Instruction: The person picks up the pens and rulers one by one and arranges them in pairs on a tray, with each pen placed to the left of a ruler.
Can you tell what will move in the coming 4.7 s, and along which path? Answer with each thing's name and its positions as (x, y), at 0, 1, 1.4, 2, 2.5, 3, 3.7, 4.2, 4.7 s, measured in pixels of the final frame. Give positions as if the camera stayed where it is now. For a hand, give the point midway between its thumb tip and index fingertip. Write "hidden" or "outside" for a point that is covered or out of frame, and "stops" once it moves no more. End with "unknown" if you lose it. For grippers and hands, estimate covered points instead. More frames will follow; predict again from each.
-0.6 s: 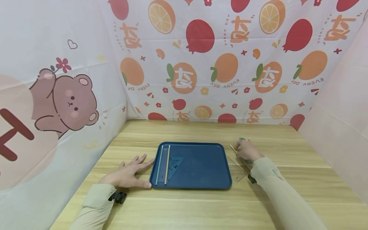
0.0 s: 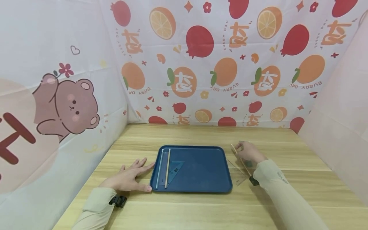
wooden pencil with dark tip: (242, 162) (235, 162) (231, 162) (227, 162) (222, 161) (219, 161) (210, 164) (204, 165) (197, 167)
right hand: (227, 153) (221, 149) (217, 148) (214, 148) (209, 148) (206, 148) (198, 150) (192, 152) (185, 154)

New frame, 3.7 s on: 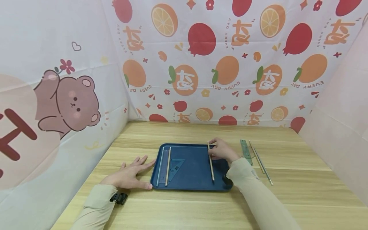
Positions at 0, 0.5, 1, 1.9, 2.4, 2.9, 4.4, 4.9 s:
wooden pencil with dark tip: (211, 162) (204, 164) (197, 165) (189, 167) (187, 168) stops
right hand: (199, 149) (192, 150) (185, 152) (178, 154) (175, 156) (174, 156) (180, 156) (185, 156)

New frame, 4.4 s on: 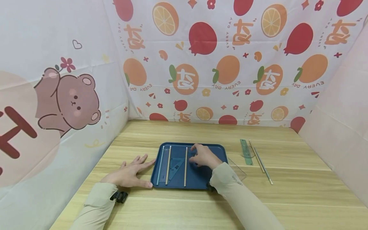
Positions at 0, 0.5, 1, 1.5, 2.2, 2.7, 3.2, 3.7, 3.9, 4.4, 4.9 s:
right hand: (180, 156) (186, 156) (194, 157) (203, 158) (215, 159) (221, 161) (225, 166) (225, 168) stops

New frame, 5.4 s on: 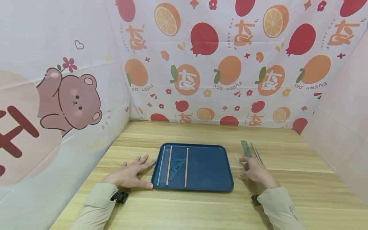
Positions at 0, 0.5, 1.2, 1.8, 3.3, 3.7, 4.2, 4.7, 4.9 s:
clear triangle ruler: (240, 168) (239, 165) (238, 163) (238, 161) (234, 153) (228, 153) (222, 154) (214, 155) (212, 156)
right hand: (230, 169) (232, 165) (232, 162) (233, 161) (227, 152) (222, 152) (215, 151) (207, 154) (205, 154)

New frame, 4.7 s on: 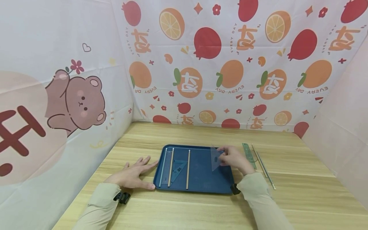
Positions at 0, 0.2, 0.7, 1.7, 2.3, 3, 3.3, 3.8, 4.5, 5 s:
clear triangle ruler: (216, 157) (214, 158) (209, 158) (198, 162) (195, 166) stops
right hand: (209, 156) (206, 156) (202, 157) (191, 161) (187, 163) (186, 165) (186, 165) (190, 163) (200, 159) (210, 156)

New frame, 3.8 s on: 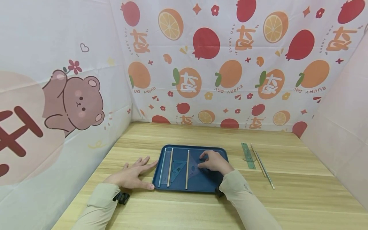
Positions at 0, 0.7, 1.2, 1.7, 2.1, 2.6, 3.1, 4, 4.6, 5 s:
right hand: (189, 164) (200, 159) (209, 156) (218, 154) (226, 153) (235, 153) (245, 156) stops

